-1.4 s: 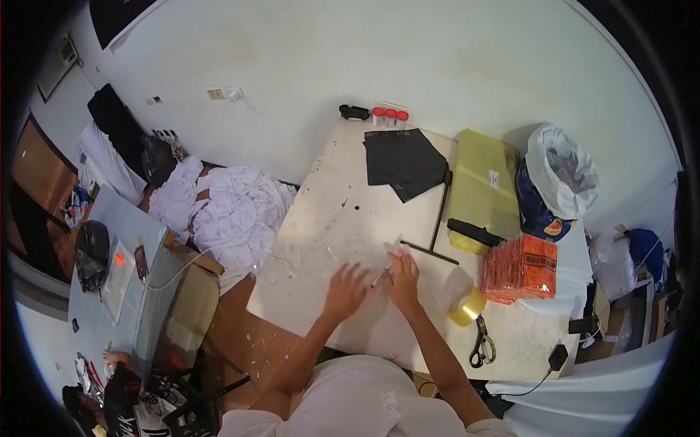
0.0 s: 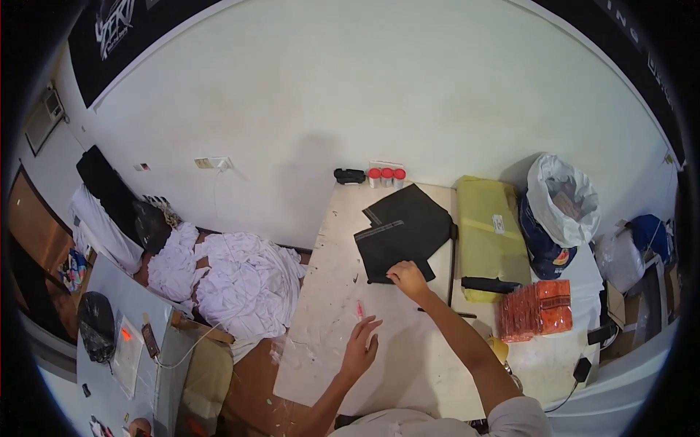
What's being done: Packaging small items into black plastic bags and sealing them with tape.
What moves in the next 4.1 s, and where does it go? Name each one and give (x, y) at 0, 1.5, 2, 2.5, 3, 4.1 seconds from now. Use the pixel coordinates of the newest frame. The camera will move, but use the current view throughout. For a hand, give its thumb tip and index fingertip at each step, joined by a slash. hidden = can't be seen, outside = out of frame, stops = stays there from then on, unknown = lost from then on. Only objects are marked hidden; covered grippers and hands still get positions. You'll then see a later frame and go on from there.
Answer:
black plastic mailer bag: (392, 251) (406, 287) (410, 371) (404, 389) (352, 413) (230, 422)
bunch of black plastic mailer bags: (396, 243) (392, 269) stops
left hand: (375, 338)/(379, 322) (374, 351)/(389, 346) (394, 360)/(397, 356) (388, 363)/(395, 363) (320, 404)/(334, 396) (244, 417)/(238, 410)
right hand: (389, 276)/(390, 274) (430, 270)/(432, 268) (399, 415)/(395, 407) (432, 345)/(432, 335) (371, 373)/(369, 372) (258, 406)/(260, 406)

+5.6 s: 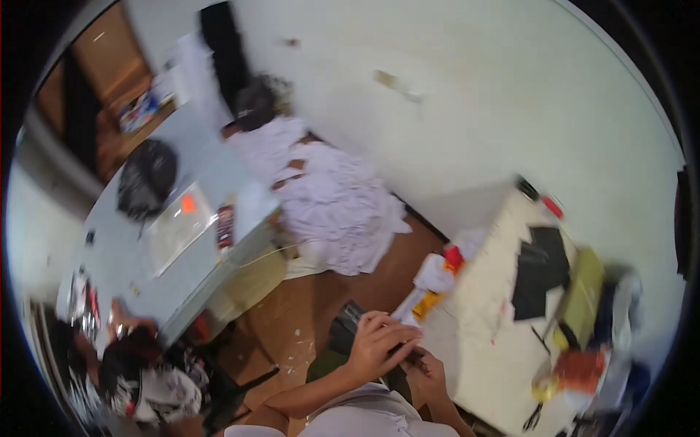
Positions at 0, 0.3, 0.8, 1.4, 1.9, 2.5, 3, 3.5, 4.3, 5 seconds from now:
black plastic mailer bag: (359, 341) (466, 392) (506, 415) (523, 404) (534, 403) (491, 376) (493, 373) (497, 376) stops
clear adhesive backing strip: hidden hidden hidden (528, 396) (538, 357) (451, 300) hidden hidden hidden hidden
left hand: (414, 346)/(417, 336) (492, 409)/(502, 398) (517, 408)/(523, 405) (526, 409)/(535, 402) (539, 361)/(540, 361) (466, 294)/(466, 290) (492, 321)/(494, 309) (502, 328)/(494, 325) (499, 338)/(498, 337) (494, 349)/(496, 347)
right hand: (403, 363)/(401, 348) (478, 405)/(479, 397) (501, 424)/(504, 417) (518, 409)/(521, 406) (533, 402)/(532, 401) (512, 363)/(515, 359) (516, 356)/(516, 353) (526, 357)/(523, 357) (522, 362)/(522, 359) (518, 374)/(520, 371)

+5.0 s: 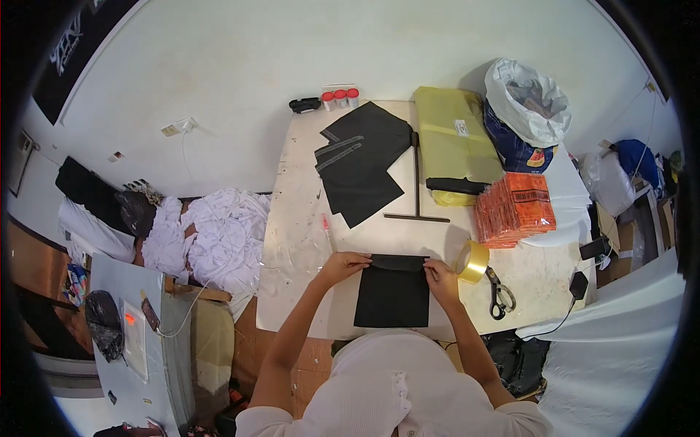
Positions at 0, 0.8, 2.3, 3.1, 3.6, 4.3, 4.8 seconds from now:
black plastic mailer bag: (393, 292) (392, 292) (374, 282) (370, 284) (371, 294) stops
orange packet in clear wrap: (530, 202) (530, 202) (530, 202) (530, 199) (531, 219) (400, 258) (397, 258)
left hand: (365, 265)/(369, 261) (362, 271)/(368, 267) (387, 296)/(390, 274) (391, 323)/(401, 303) (422, 270)/(430, 237) (398, 256)/(397, 239) (396, 255)/(396, 236)
right hand: (428, 268)/(427, 264) (430, 280)/(427, 271) (551, 206)/(567, 207) (549, 200)/(550, 205) (575, 225)/(569, 214) (398, 254)/(406, 236) unknown

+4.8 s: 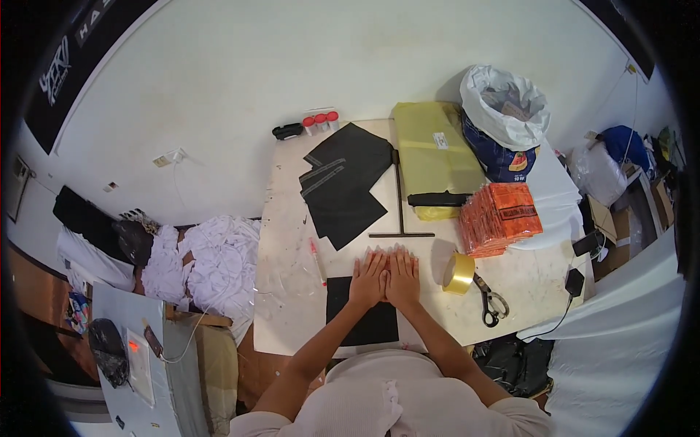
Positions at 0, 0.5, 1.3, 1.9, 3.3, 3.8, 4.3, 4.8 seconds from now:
black plastic mailer bag: (361, 312) (361, 312) (357, 295) (372, 284) (382, 324) (379, 311) (384, 316) (382, 288)
orange packet in clear wrap: (387, 275) (388, 276) (440, 302) (439, 310) (439, 310) (439, 310) (438, 326) (423, 311)
left hand: (385, 273)/(384, 255) (374, 295)/(370, 273) (375, 321)/(382, 307) (376, 293)/(377, 292) (377, 304)/(371, 290) (385, 314)/(378, 315) (391, 310)/(382, 309) (391, 287)/(381, 284)

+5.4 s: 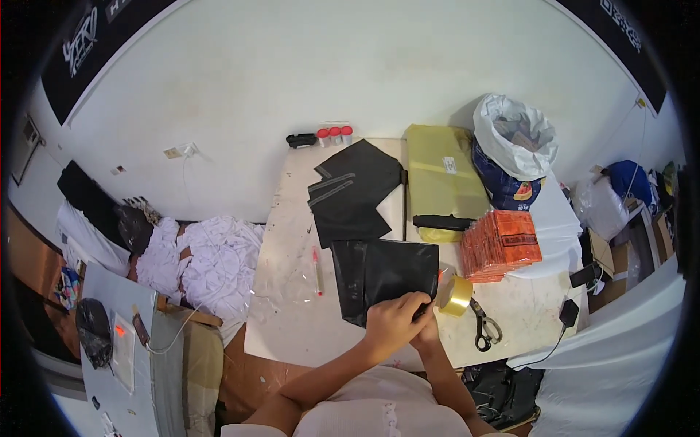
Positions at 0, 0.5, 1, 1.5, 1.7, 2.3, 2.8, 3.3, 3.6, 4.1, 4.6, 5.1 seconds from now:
black plastic mailer bag: (385, 280) (412, 298) (402, 295) (389, 284) (384, 273) (384, 267) (373, 307) (376, 319) (380, 320) (379, 324) stops
left hand: (431, 307)/(423, 303) (398, 323)/(396, 297) (348, 246)/(371, 234) (335, 267)/(360, 260) (332, 268)/(357, 257) (330, 277)/(356, 257) (334, 296)/(355, 296) (346, 303)/(359, 305) (350, 304)/(364, 304) (345, 309)/(363, 305) (354, 311)/(364, 308) (351, 314)/(353, 318)
right hand: (418, 310)/(410, 298) (425, 308)/(423, 295) (416, 291)/(418, 278) (424, 275)/(413, 259) (421, 270)/(412, 251) (415, 280)/(407, 267) (398, 295)/(388, 299) (411, 301)/(416, 288) (401, 308)/(398, 312) (398, 307)/(398, 318) (394, 315)/(394, 308) (400, 314)/(398, 307)

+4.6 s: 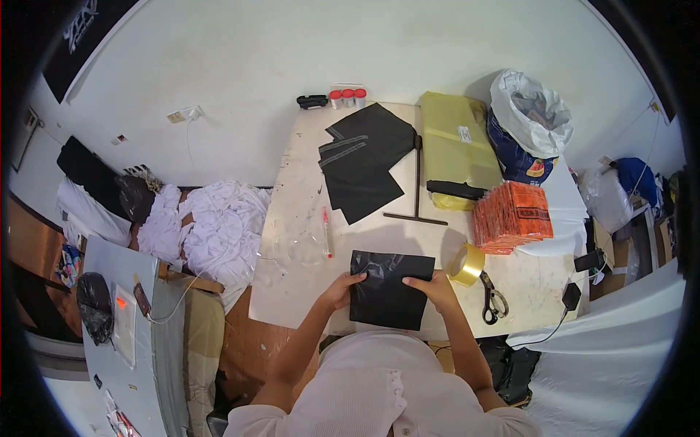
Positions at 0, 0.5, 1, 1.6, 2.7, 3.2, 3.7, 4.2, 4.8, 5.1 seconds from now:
black plastic mailer bag: (390, 290) (386, 294) (386, 305) (386, 308) (388, 296) (386, 283) stops
left hand: (365, 274)/(374, 273) (361, 278)/(362, 282) (347, 287)/(363, 281) (348, 291)/(357, 291) (362, 277)/(369, 271) (360, 265)/(366, 258) (361, 262)/(364, 251) (390, 284)/(386, 263) (384, 287)/(384, 264) (384, 287)/(384, 263)
right hand: (406, 280)/(406, 273) (411, 280)/(408, 273) (421, 287)/(409, 285) (424, 295)/(410, 292) (424, 295)/(416, 286) (418, 278)/(421, 271) (376, 291)/(388, 264) (384, 290)/(389, 268) (384, 284)/(388, 262) (388, 287)/(400, 263)

